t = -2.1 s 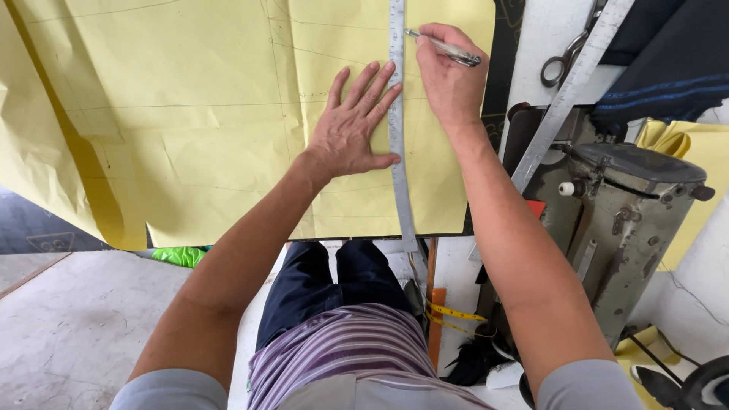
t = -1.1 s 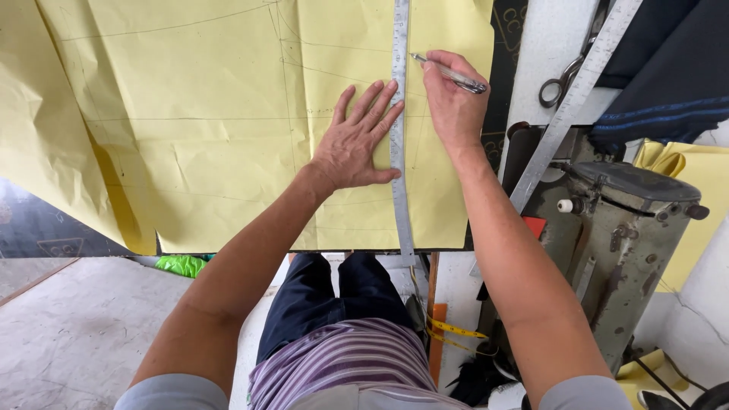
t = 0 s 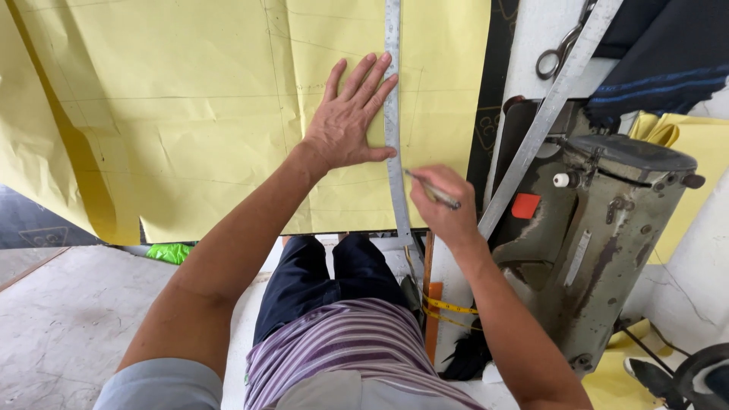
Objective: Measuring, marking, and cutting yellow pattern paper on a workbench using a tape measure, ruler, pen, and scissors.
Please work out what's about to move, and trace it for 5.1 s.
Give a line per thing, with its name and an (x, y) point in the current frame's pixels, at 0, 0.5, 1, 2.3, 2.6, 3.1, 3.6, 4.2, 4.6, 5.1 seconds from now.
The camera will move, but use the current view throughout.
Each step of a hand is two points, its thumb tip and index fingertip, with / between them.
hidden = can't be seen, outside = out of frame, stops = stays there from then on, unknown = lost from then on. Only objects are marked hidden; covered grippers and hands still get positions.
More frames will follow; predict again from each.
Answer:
curved metal ruler: (392, 112) (388, 106) (390, 112) (359, 169) (367, 167) (367, 154) (359, 151) (353, 152) stops
silver pen: (433, 190) (442, 11) (432, 204) (294, 221) (318, 217) (347, 239) (389, 194) (388, 189) (379, 191) (297, 226)
left hand: (398, 156)/(398, 74) (395, 155)/(394, 74) (396, 158)/(396, 77) (215, 185)/(215, 156) (321, 201)/(368, 167) (323, 176)/(381, 146) (316, 173)/(378, 147) (310, 175)/(379, 146) stops
right hand: (415, 178)/(407, 176) (417, 11)/(419, 57) (411, 195)/(406, 189) (286, 231)/(298, 223) (309, 226)/(324, 215) (375, 250)/(347, 225) (387, 172)/(392, 160) (386, 165)/(389, 156) (377, 163)/(379, 158) (299, 195)/(299, 196)

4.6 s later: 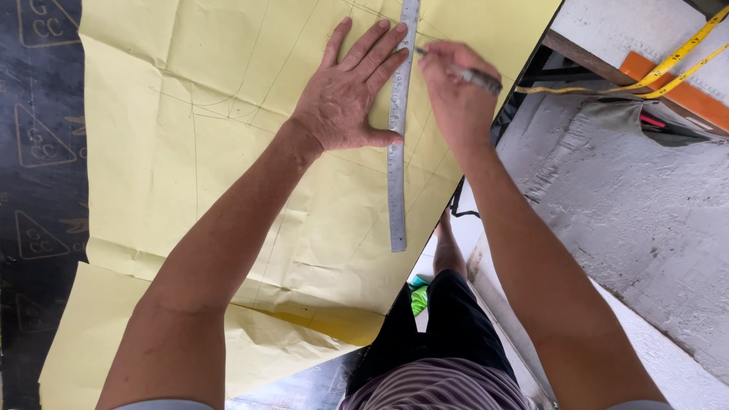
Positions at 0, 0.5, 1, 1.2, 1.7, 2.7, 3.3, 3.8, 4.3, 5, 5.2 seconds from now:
curved metal ruler: (400, 87) (401, 86) (392, 94) (390, 120) outside hidden outside stops
silver pen: (461, 71) (447, 187) (449, 234) (431, 254) (686, 255) (441, 136) (541, 6) hidden hidden hidden hidden
large yellow pattern paper sheet: (233, 157) (233, 157) (233, 157) (233, 157) (233, 157) (263, 197) (264, 233) (281, 210) stops
tailor's scissors: outside outside outside outside outside outside outside outside outside (557, 13) (619, 87)
left hand: (402, 149)/(407, 48) (403, 148)/(409, 50) (413, 173)/(397, 88) (428, 226)/(401, 165) (420, 255)/(399, 214) (273, 393)/(263, 390) outside (324, 216)/(302, 216) (325, 212)/(293, 226) (385, 136)/(340, 123) (407, 102)/(356, 82)
right hand: (427, 56)/(422, 52) (416, 168)/(416, 168) (452, 235)/(439, 227) (426, 268)/(439, 247) (682, 262)/(685, 247) (460, 140)/(434, 128) (544, 28)/outside outside outside (551, 57)/(568, 69) (605, 113)/(628, 138)

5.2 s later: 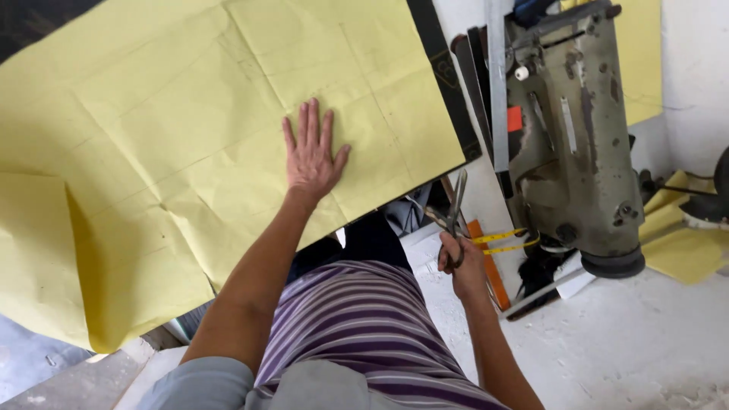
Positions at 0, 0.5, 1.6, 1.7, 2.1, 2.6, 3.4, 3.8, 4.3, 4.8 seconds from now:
tailor's scissors: (452, 222) (425, 226) (424, 203) (424, 203) (420, 186) (417, 178) (411, 157) (411, 155) (411, 154) (412, 128)
left hand: (350, 145)/(330, 110) (353, 145)/(331, 109) (368, 151)/(332, 105) (369, 151)/(333, 105) (368, 151)/(334, 104) stops
right hand: (440, 233)/(443, 255) (416, 248)/(421, 265) (414, 234)/(433, 244) (415, 233)/(436, 245) (407, 218)/(429, 229) (404, 209)/(423, 224) (398, 187)/(413, 204) (398, 186)/(416, 202) (399, 185)/(420, 202) (407, 162)/(426, 171)

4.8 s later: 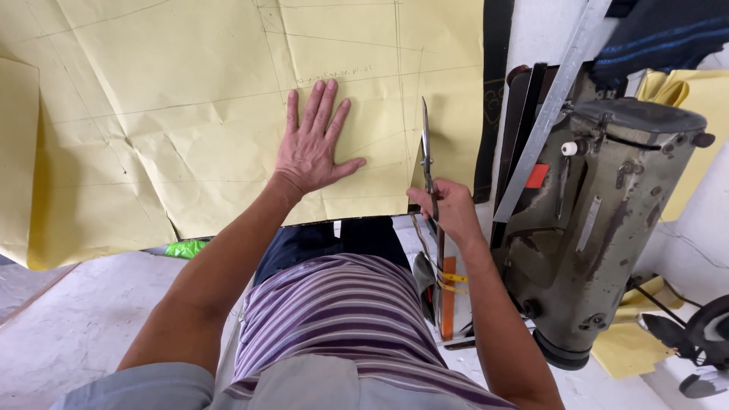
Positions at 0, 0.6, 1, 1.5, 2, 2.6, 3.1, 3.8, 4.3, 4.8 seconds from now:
large yellow pattern paper sheet: (199, 108) (199, 108) (199, 108) (199, 108) (199, 108) (199, 108) (226, 107) (211, 96) (205, 90) (199, 91)
tailor's scissors: (427, 159) (423, 138) (422, 126) (420, 115) (467, 100) (478, 53) (476, 50) (470, 91) (406, 86) (403, 79)
left hand: (367, 160)/(351, 98) (366, 160)/(351, 98) (366, 161)/(351, 98) (367, 162)/(351, 98) (418, 133)/(390, 89) (428, 95)/(409, 92) (423, 97)/(411, 93) (388, 93)/(383, 92) (383, 96)/(381, 97) (380, 96)/(379, 96)
right hand: (408, 192)/(424, 208) (397, 170)/(415, 188) (396, 157)/(413, 176) (395, 146)/(410, 167) (464, 139)/(507, 143) (505, 88)/(527, 71) (505, 86)/(531, 67) (469, 133)/(507, 142) (384, 125)/(401, 142) (378, 115)/(396, 137)

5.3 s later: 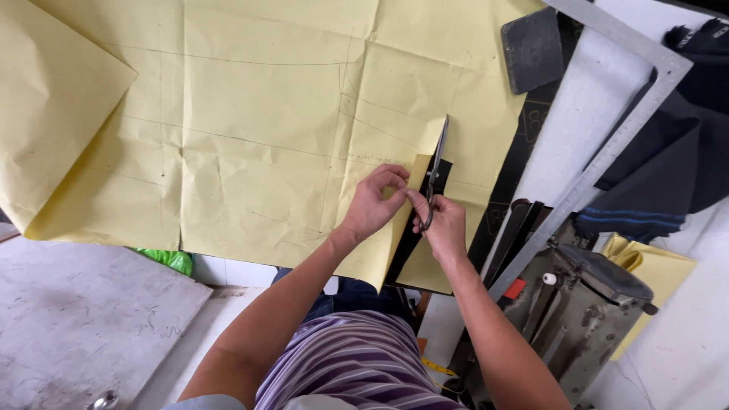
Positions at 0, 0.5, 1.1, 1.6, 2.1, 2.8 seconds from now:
large yellow pattern paper sheet: (256, 137) (251, 132) (252, 130) (247, 132) (227, 131) (200, 134)
tailor's scissors: (434, 173) (486, 150) (475, 132) (452, 128) (435, 120) (412, 115)
left hand: (409, 192)/(406, 189) (403, 187)/(399, 185) (397, 188)/(393, 187) (377, 188)/(373, 188) (343, 188)/(341, 189) (295, 186)/(292, 187)
right hand: (409, 192)/(416, 215) (495, 179)/(519, 182) (494, 164)/(518, 156) (469, 162)/(494, 154) (452, 153)/(475, 145) (426, 150)/(448, 144)

